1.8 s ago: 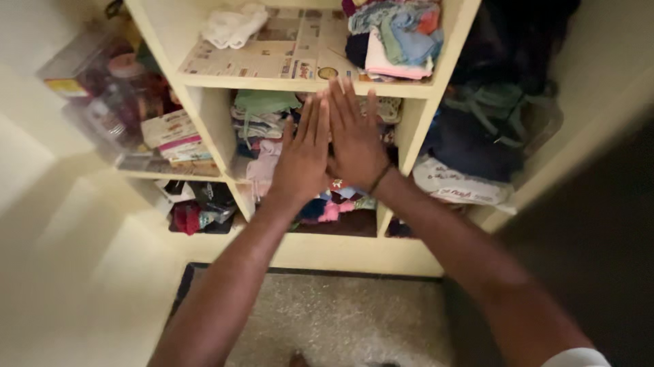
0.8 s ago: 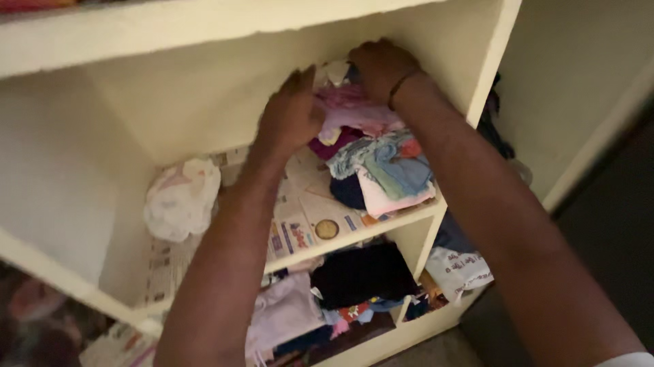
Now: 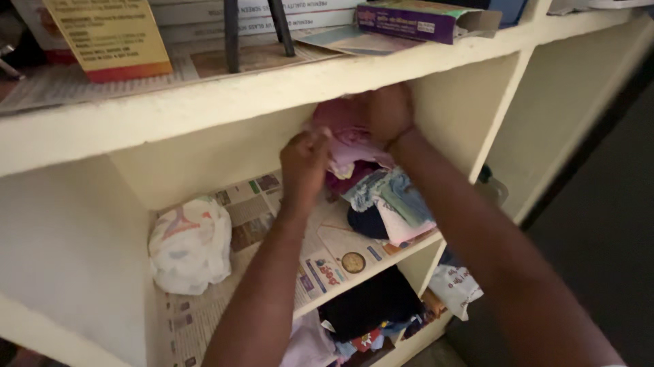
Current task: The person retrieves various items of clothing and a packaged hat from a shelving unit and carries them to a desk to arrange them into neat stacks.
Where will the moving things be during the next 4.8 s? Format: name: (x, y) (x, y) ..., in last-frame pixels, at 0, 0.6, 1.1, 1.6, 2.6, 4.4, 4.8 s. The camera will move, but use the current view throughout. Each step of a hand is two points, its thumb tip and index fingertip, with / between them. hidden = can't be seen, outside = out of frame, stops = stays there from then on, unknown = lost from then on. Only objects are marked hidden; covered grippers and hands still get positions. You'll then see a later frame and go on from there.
blue and white cap in plastic wrap: (313, 126) (288, 140) (293, 142) (279, 151) hidden hidden hidden
bright pink folded garment: (342, 115) (342, 115) (342, 115) (343, 117) (265, 141) (311, 156) (305, 205)
lavender folded garment: (353, 155) (353, 155) (353, 155) (353, 155) (353, 155) (390, 107) (329, 147)
left hand: (328, 136)/(329, 147) (290, 156)/(297, 139) (288, 158)/(292, 141) (274, 163)/(275, 145) (242, 142)/(271, 140) (283, 135)/(314, 136) (302, 141)/(321, 148)
right hand: (343, 112)/(355, 61) (339, 190)/(313, 155) (397, 128)/(377, 99) (343, 155)/(343, 127) (289, 204)/(255, 160) (425, 71)/(397, 66) (323, 199)/(329, 138)

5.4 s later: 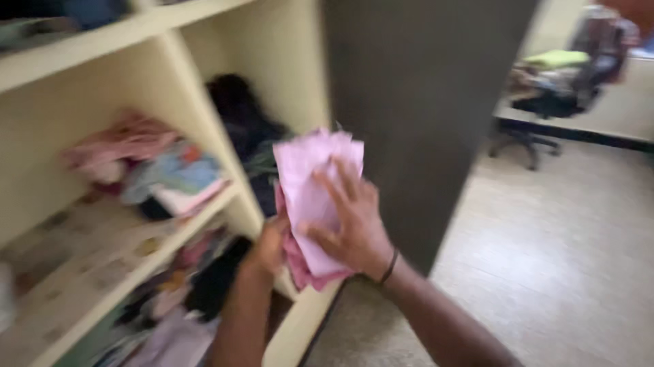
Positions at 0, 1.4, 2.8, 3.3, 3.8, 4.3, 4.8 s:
bright pink folded garment: (305, 271) outside outside outside outside outside outside
lavender folded garment: (318, 194) outside outside outside outside outside outside
left hand: (293, 210)/(313, 205) outside outside outside outside outside outside
right hand: (306, 235)/(322, 181) outside outside outside outside outside outside

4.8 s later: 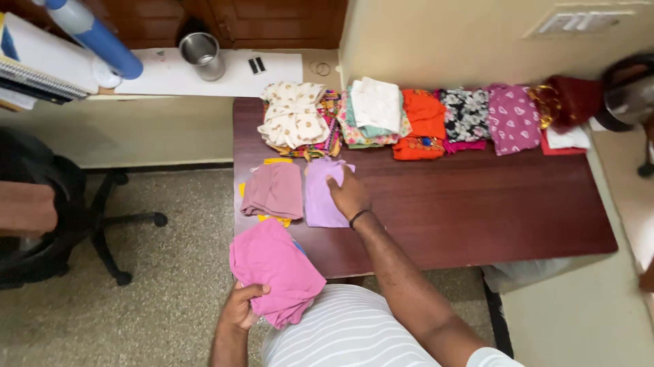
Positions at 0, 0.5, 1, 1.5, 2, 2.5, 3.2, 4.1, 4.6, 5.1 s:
blue and white cap in plastic wrap: hidden hidden hidden (293, 225) (289, 260) (285, 260) (283, 255) (301, 233) (391, 236) (389, 212)
bright pink folded garment: (276, 271) (278, 256) (306, 259) (317, 262) (344, 174) (329, 181) (335, 179) stops
lavender folded garment: (326, 192) (362, 184) stops
left hand: (265, 290)/(266, 257) (268, 275)/(269, 244) (290, 264)/(306, 236) (287, 236)/(312, 237) (265, 246)/(286, 245) (261, 249)/(282, 248) (260, 241)/(281, 241) (256, 207)/(287, 217) (373, 234)/(375, 218) (366, 215)/(361, 209)
right hand: (328, 178)/(343, 164) (316, 208)/(319, 183) (304, 227)/(300, 211) (318, 235)/(311, 224) (359, 170)/(351, 162) (339, 203)/(332, 202) (316, 204)/(323, 179) (324, 226)/(319, 212) (422, 243)/(421, 232) (422, 216)/(417, 208)

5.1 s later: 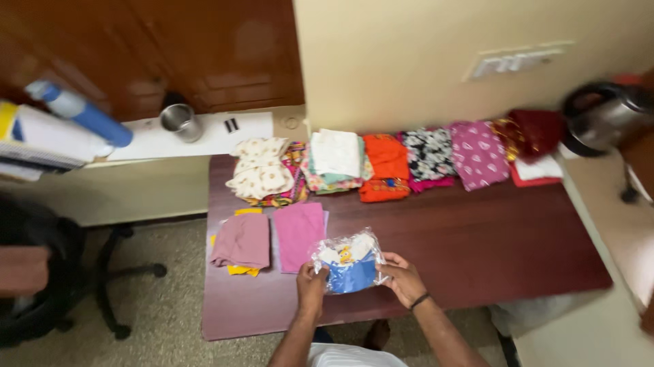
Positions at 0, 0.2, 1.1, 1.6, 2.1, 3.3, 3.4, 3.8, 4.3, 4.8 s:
blue and white cap in plastic wrap: (347, 262) (311, 236) (280, 122) (280, 121) (280, 121) hidden hidden hidden hidden hidden
left hand: (325, 266)/(322, 260) (290, 248)/(285, 237) (261, 132)/(260, 125) (266, 168)/(264, 150) (269, 305)/(249, 266) unknown
right hand: (379, 264)/(377, 255) (344, 238)/(342, 230) (299, 132)/(301, 118) (285, 169)/(289, 147) (273, 297)/(257, 257) outside unknown

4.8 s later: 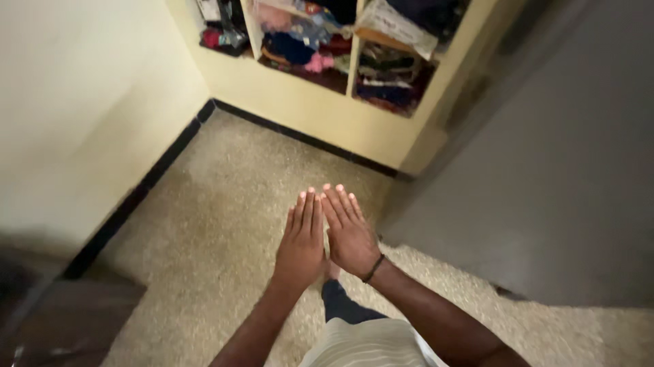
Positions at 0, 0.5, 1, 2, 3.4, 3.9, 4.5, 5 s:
left hand: (320, 234)/(314, 198) (283, 81)/(279, 48) outside outside outside outside outside outside
right hand: (333, 230)/(324, 194) (295, 82)/(287, 48) outside outside outside outside outside outside

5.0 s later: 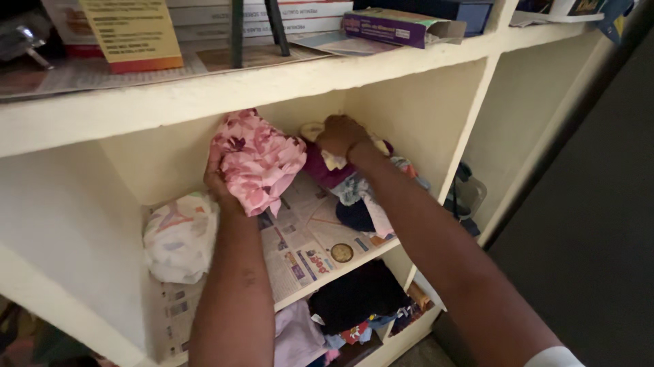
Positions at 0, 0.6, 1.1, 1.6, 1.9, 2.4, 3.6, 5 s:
pink floral garment: (257, 161) (262, 160) (274, 162) (251, 180) (236, 193) (226, 195) (247, 203) hidden
yellow garment with purple flowers: (333, 146) (337, 124) (364, 116) (271, 157) (258, 161) (249, 165) (264, 167) (269, 208)
dark magenta garment: (325, 170) (325, 170) (325, 170) (325, 170) (325, 170) (320, 158) (305, 116) (223, 154)
left hand: (213, 148)/(239, 128) (222, 146)/(239, 130) (226, 142)/(250, 131) (214, 148)/(240, 133) (211, 152)/(231, 130) (214, 156)/(228, 128) (237, 152)/(253, 139) (252, 146)/(272, 130)
right hand: (320, 141)/(329, 135) (342, 119)/(352, 113) (372, 87)/(359, 85) (227, 171)/(235, 140) (295, 131)/(300, 130) (315, 157)/(316, 142) (296, 108)/(310, 101) (252, 159)/(255, 129)

